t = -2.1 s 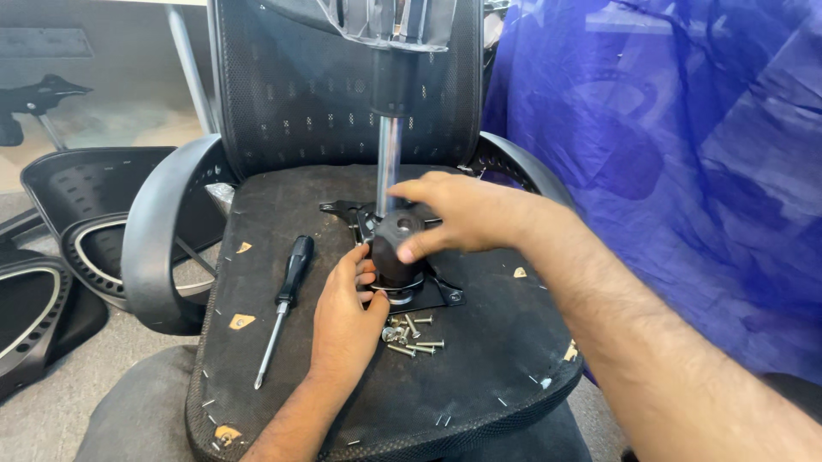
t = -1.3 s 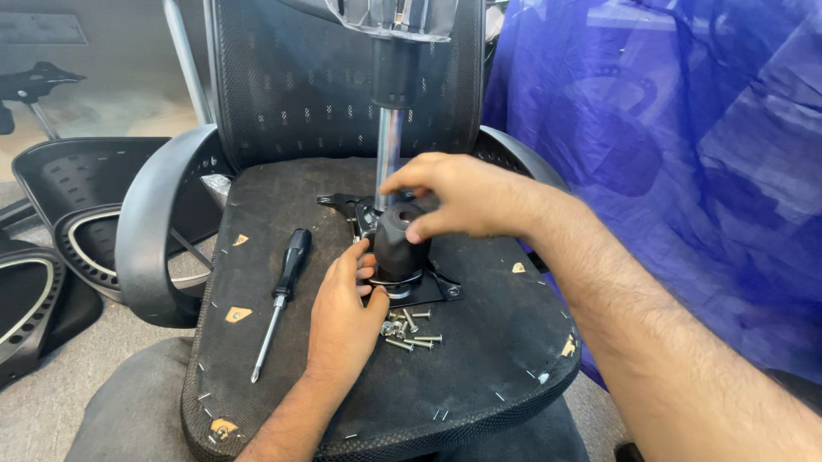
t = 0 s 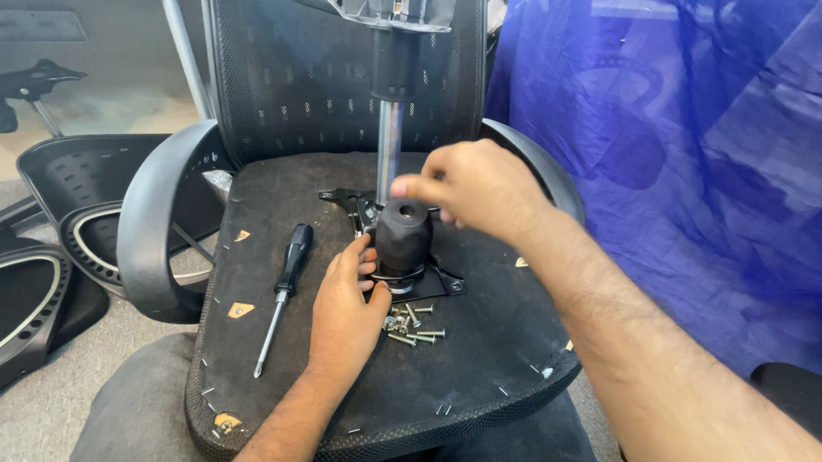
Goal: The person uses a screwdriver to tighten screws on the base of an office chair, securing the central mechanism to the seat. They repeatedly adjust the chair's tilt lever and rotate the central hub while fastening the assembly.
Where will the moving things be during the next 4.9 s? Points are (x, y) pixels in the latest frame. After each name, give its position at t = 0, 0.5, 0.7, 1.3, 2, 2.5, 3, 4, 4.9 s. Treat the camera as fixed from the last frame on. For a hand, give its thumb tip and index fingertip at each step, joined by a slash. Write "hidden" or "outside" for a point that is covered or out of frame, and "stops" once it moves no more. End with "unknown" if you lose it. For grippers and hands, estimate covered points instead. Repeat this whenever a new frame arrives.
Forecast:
left hand: (382, 282)/(365, 235) (383, 283)/(365, 237) (382, 281)/(364, 234) (382, 283)/(363, 234) (394, 279)/(367, 228) (404, 280)/(357, 220) (403, 280)/(355, 220) (399, 280)/(353, 218) (359, 274)/(348, 239)
right hand: (413, 204)/(433, 191) (420, 206)/(450, 197) (393, 253)/(353, 180) (409, 230)/(427, 217) (398, 257)/(355, 194) (406, 244)/(422, 218) (416, 221)/(428, 201) (365, 256)/(347, 190) (403, 261)/(363, 201)

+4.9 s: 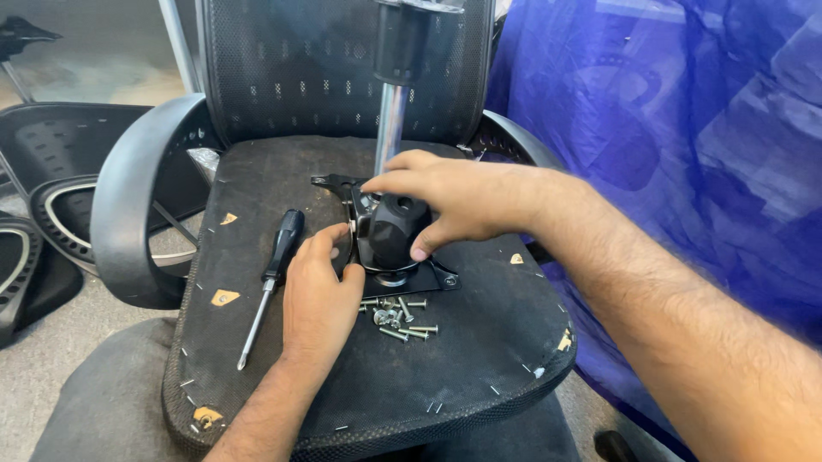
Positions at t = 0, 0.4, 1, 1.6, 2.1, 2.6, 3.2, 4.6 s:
chair tilt mechanism with gas cylinder and base: (387, 153) (378, 168) (368, 161) (375, 161) (378, 154) (381, 161) stops
right hand: (401, 256)/(361, 191) (356, 221)/(431, 238) (381, 239)/(404, 220) (392, 258)/(384, 210) (414, 261)/(359, 208) (391, 216)/(439, 210) (377, 247)/(383, 204) unknown

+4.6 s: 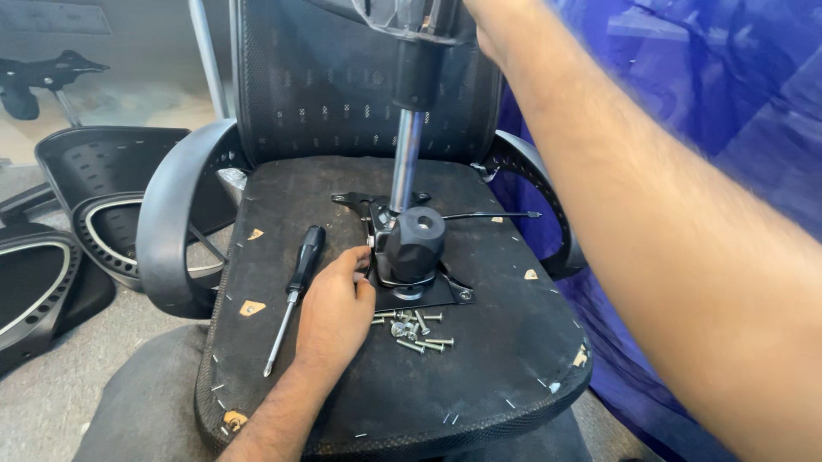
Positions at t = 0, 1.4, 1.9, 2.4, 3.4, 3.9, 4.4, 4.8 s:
left hand: (361, 278)/(364, 251) (367, 231)/(387, 254) (371, 256)/(383, 269) (375, 260)/(378, 273) (379, 260)/(369, 271) (377, 259)/(373, 269) (379, 258)/(376, 269) (378, 258)/(383, 266)

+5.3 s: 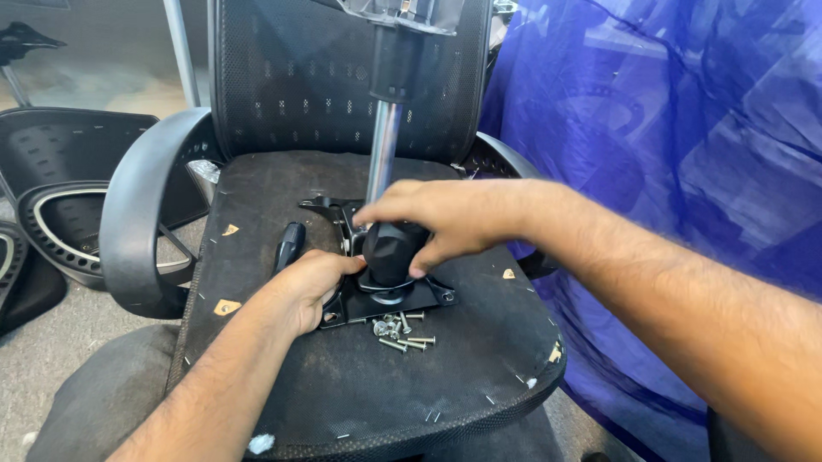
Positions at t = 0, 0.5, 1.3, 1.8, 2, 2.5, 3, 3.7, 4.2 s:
left hand: (361, 258)/(369, 267) (364, 259)/(366, 271) (355, 261)/(361, 273) (352, 253)/(362, 261) (348, 242)/(335, 243) (338, 248)/(342, 231) (345, 255)/(343, 226) (341, 257)/(341, 231) (358, 285)/(359, 257)
right hand: (393, 289)/(348, 214) (376, 265)/(379, 214) (378, 269)/(394, 218) (360, 240)/(404, 212) (359, 236)/(403, 210) (360, 237)/(408, 212) (363, 236)/(407, 214) (362, 239)/(408, 217) (409, 268)/(367, 222)

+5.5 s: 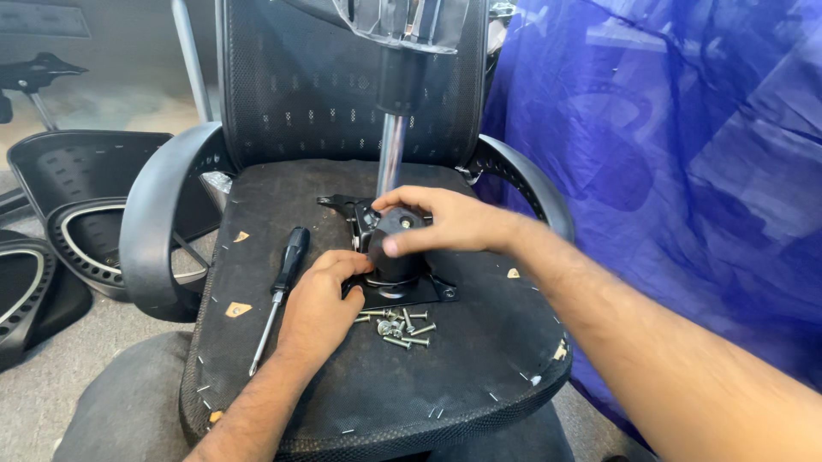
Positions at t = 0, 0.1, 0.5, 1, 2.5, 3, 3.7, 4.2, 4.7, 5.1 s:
right hand: (392, 246)/(383, 217) (378, 218)/(369, 225) (394, 190)/(375, 220) (404, 194)/(390, 206) (440, 259)/(368, 265) (366, 255)/(405, 227) (407, 279)/(367, 258) (362, 244)/(378, 236) (390, 269)/(365, 240) (382, 261)/(376, 241)

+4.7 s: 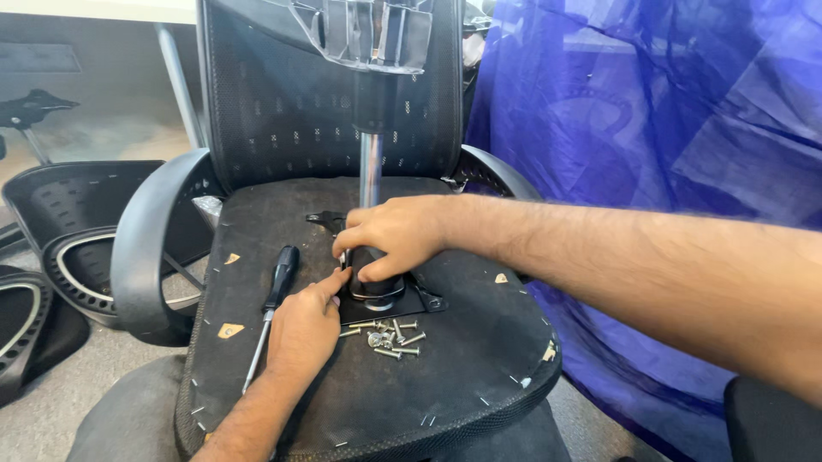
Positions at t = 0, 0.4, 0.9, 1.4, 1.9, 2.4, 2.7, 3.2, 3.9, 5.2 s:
left hand: (334, 298)/(348, 268) (332, 299)/(349, 266) (332, 289)/(342, 263) (320, 288)/(332, 265) (322, 291)/(337, 268) (324, 290)/(337, 266) (329, 293)/(342, 270) (327, 294)/(339, 273) (326, 289)/(338, 270) (319, 294)/(335, 270)
right hand: (369, 279)/(345, 253) (362, 272)/(356, 254) (360, 267)/(359, 255) (349, 252)/(362, 246) (347, 253)/(380, 242) (381, 286)/(343, 244) (377, 282)/(365, 253) (348, 251)/(380, 238) (381, 285)/(354, 253) (377, 283)/(358, 259)

